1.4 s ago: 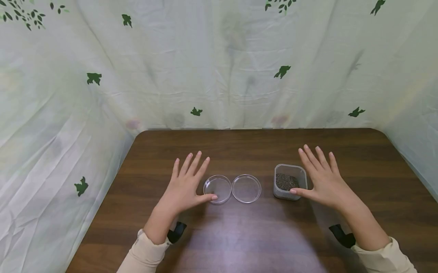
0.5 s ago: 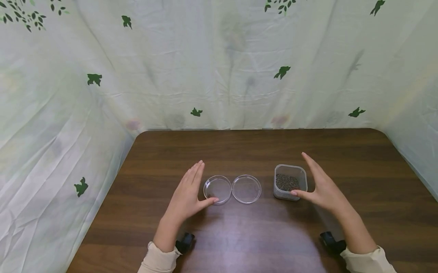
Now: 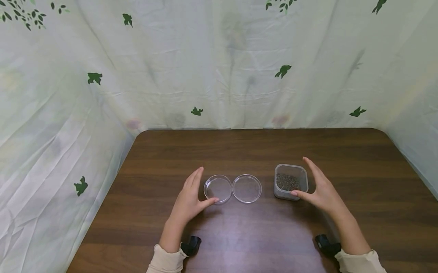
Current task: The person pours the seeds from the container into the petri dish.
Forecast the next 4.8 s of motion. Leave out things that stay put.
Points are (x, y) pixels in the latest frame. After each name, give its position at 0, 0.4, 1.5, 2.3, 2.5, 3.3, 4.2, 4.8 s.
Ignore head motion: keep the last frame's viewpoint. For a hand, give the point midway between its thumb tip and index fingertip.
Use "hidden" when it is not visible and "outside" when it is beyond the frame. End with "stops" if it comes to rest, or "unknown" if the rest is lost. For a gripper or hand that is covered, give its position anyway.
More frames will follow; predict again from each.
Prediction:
clear square plastic seed container: (291, 181) (291, 181) (291, 181) (291, 175) (289, 171) (266, 162) (243, 162) (234, 166)
right hand: (291, 175) (290, 176) (290, 179) (290, 172) (288, 169) (265, 161) (239, 162) (230, 167)

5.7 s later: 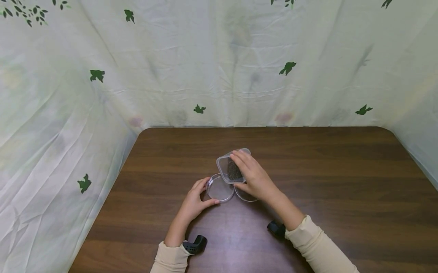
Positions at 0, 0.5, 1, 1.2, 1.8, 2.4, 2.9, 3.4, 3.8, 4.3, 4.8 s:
clear square plastic seed container: (233, 165) (232, 166) (232, 166) (231, 165) (230, 165) (231, 164) (231, 164) (232, 164) (235, 163) (238, 161) (242, 158)

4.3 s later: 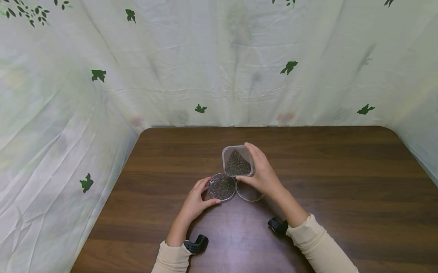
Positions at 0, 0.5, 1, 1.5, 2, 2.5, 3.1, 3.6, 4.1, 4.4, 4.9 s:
clear square plastic seed container: (239, 161) (243, 158) (251, 156) (264, 158) (281, 161) (296, 163) (302, 166) stops
right hand: (235, 161) (241, 157) (249, 155) (264, 156) (281, 159) (296, 161) (302, 164) (302, 166) (308, 163) (309, 162) (289, 166)

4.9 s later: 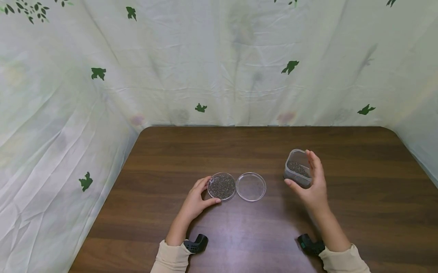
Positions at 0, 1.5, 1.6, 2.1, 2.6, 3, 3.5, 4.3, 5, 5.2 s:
clear round petri dish lid: (251, 187) (251, 187) (251, 187) (251, 187) (251, 186) (250, 185) (249, 184) (243, 182) (235, 182) (234, 182)
right hand: (290, 166) (251, 186) (251, 187) (251, 187) (250, 185) (249, 184) (246, 182) (235, 179) (227, 180) (227, 180)

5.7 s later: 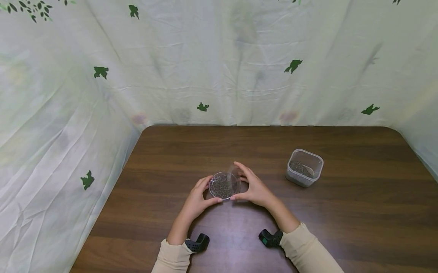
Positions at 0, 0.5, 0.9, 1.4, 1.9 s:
clear round petri dish lid: (233, 181) (228, 182) (225, 183) stops

